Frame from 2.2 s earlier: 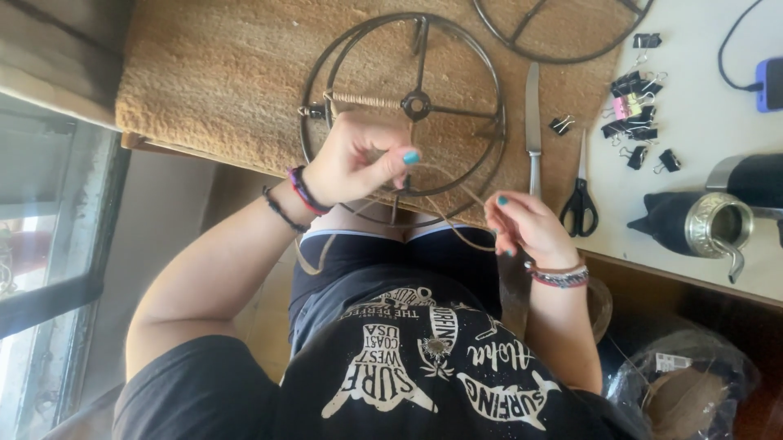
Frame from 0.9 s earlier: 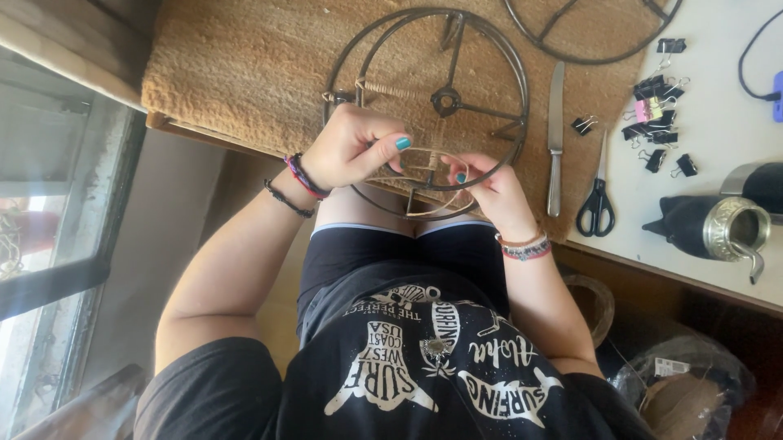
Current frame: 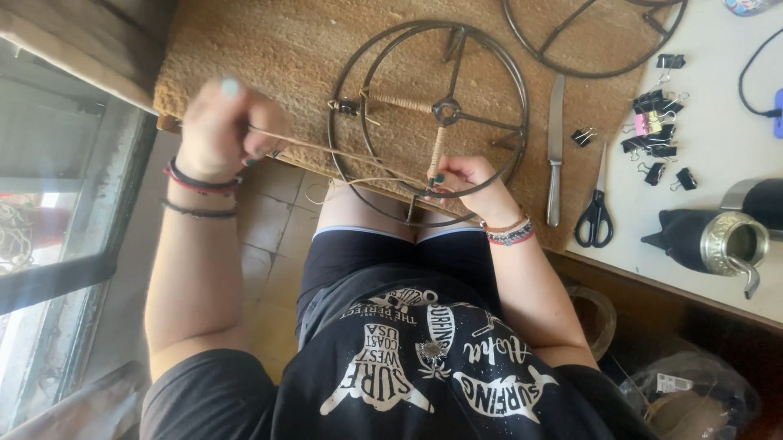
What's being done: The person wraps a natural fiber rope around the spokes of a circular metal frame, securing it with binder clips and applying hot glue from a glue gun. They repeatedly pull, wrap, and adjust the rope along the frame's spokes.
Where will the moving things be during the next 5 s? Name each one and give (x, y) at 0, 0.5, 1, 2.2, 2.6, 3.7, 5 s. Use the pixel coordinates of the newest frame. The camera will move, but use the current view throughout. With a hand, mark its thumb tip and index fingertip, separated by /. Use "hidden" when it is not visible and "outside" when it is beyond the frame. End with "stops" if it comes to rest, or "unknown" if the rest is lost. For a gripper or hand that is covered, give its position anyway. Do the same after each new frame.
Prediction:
tan natural fiber rope: (367, 165) (402, 138) (401, 152) (364, 123) (390, 122) (413, 104) (382, 105)
left hand: (253, 100)/(264, 154) (423, 175)/(457, 175) (397, 164)/(376, 161) (393, 186)/(394, 158) (340, 171)/(340, 192) (367, 125)/(364, 125) (414, 153)/(403, 181)
right hand: (430, 178)/(431, 185) (433, 172)/(431, 177) (423, 171)/(429, 188) (425, 168)/(440, 191) (430, 171)/(444, 192) (438, 174)/(446, 193) (454, 179)/(455, 178)

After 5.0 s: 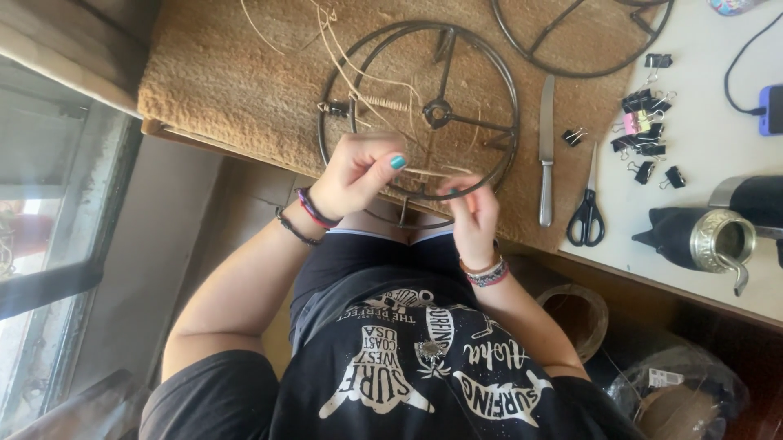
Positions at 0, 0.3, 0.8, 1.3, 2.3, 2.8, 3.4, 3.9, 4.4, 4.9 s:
tan natural fiber rope: (373, 108) (366, 97) (373, 78) (416, 81) (435, 92) (387, 76) (390, 107) (386, 113) (394, 87) (399, 91)
left hand: (405, 157)/(395, 185) (428, 151)/(414, 158) (381, 80)/(384, 115) (395, 107)/(413, 78) (434, 43)/outside (442, 180)/(433, 176) (424, 163)/(408, 188) (422, 156)/(399, 164) (306, 27)/(324, 47) (442, 182)/(439, 171)
right hand: (447, 182)/(448, 180) (420, 183)/(415, 169) (427, 184)/(419, 193) (419, 176)/(412, 189) (415, 171)/(422, 192) (449, 187)/(445, 199) (449, 204)/(451, 183) (434, 207)/(404, 183) (430, 196)/(429, 186) (476, 182)/(461, 181)

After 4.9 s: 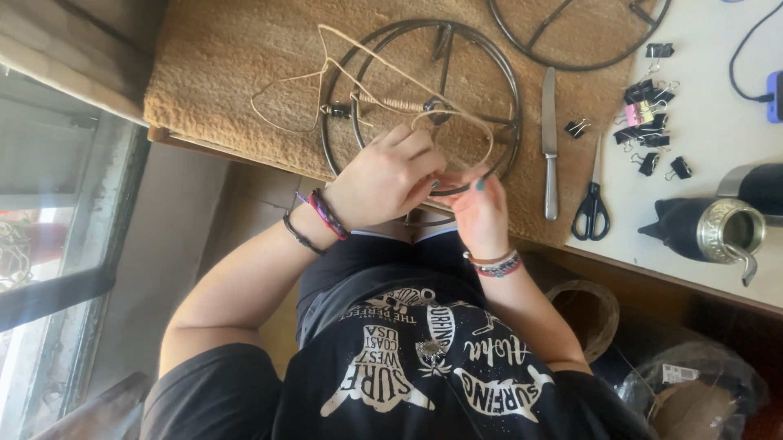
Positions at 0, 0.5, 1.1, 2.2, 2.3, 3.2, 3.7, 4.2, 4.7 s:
tan natural fiber rope: (391, 95) (389, 104) (384, 108) (379, 109) (379, 109) (387, 103) (384, 112) stops
left hand: (437, 183)/(434, 173) (435, 181)/(426, 184) (399, 156)/(392, 185) (416, 180)/(414, 163) (425, 199)/(413, 181) (429, 147)/(412, 147) (436, 198)/(432, 173) (438, 191)/(424, 193) (416, 155)/(406, 183)
right hand: (473, 182)/(458, 182) (479, 182)/(479, 157) (462, 165)/(420, 165) (422, 186)/(425, 193) (420, 183)/(427, 193) (455, 196)/(451, 212) (473, 188)/(454, 206) (466, 171)/(451, 166) (466, 175)/(419, 178)

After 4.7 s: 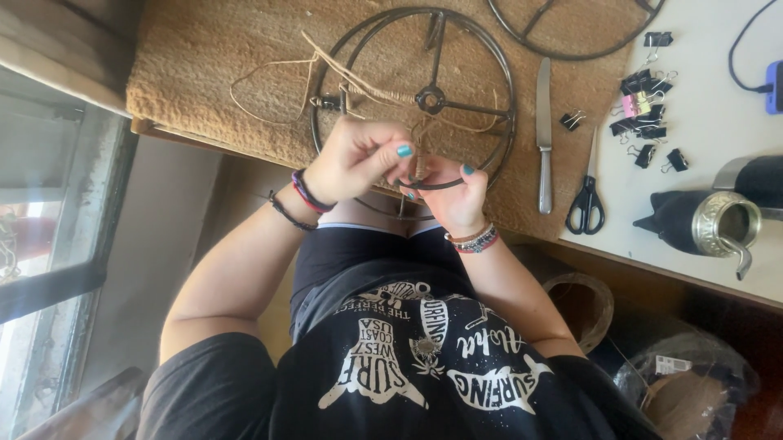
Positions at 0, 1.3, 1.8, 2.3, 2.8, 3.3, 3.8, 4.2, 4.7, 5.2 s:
tan natural fiber rope: (385, 101) (380, 84) (378, 108) (375, 116) (375, 112) (378, 110) (371, 129) (378, 118) (377, 132) (377, 133)
left hand: (415, 147)/(404, 176) (391, 111)/(408, 112) (439, 184)/(434, 174) (417, 194)/(414, 202) (396, 140)/(399, 147) (405, 130)/(394, 140) (396, 190)/(393, 185) (441, 188)/(429, 184) (426, 233)/(431, 227) (435, 230)/(445, 207)
right hand: (466, 167)/(417, 170) (421, 188)/(411, 185) (460, 174)/(450, 180) (430, 193)/(414, 185) (433, 191)/(403, 173) (426, 195)/(407, 183) (465, 179)/(455, 183) (458, 178)/(452, 168) (474, 181)/(465, 178) (473, 180)/(463, 176)

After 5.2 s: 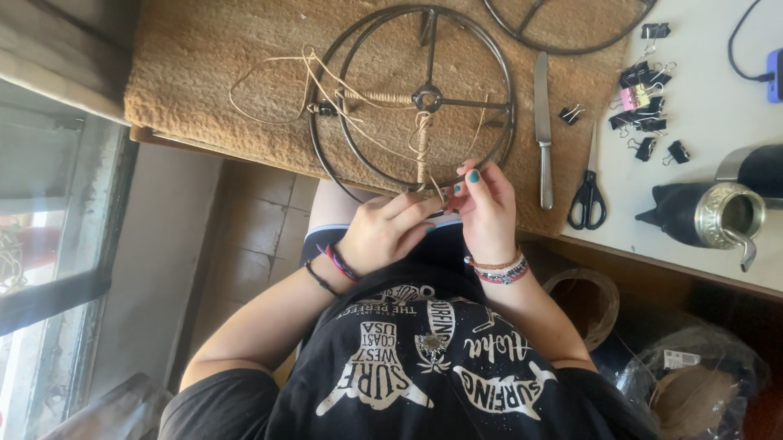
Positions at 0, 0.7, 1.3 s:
left hand: (433, 224)/(443, 201) (419, 220)/(425, 218) (423, 224)/(428, 223)
right hand: (470, 173)/(461, 170) (448, 177)/(447, 169) (442, 176)/(435, 161)

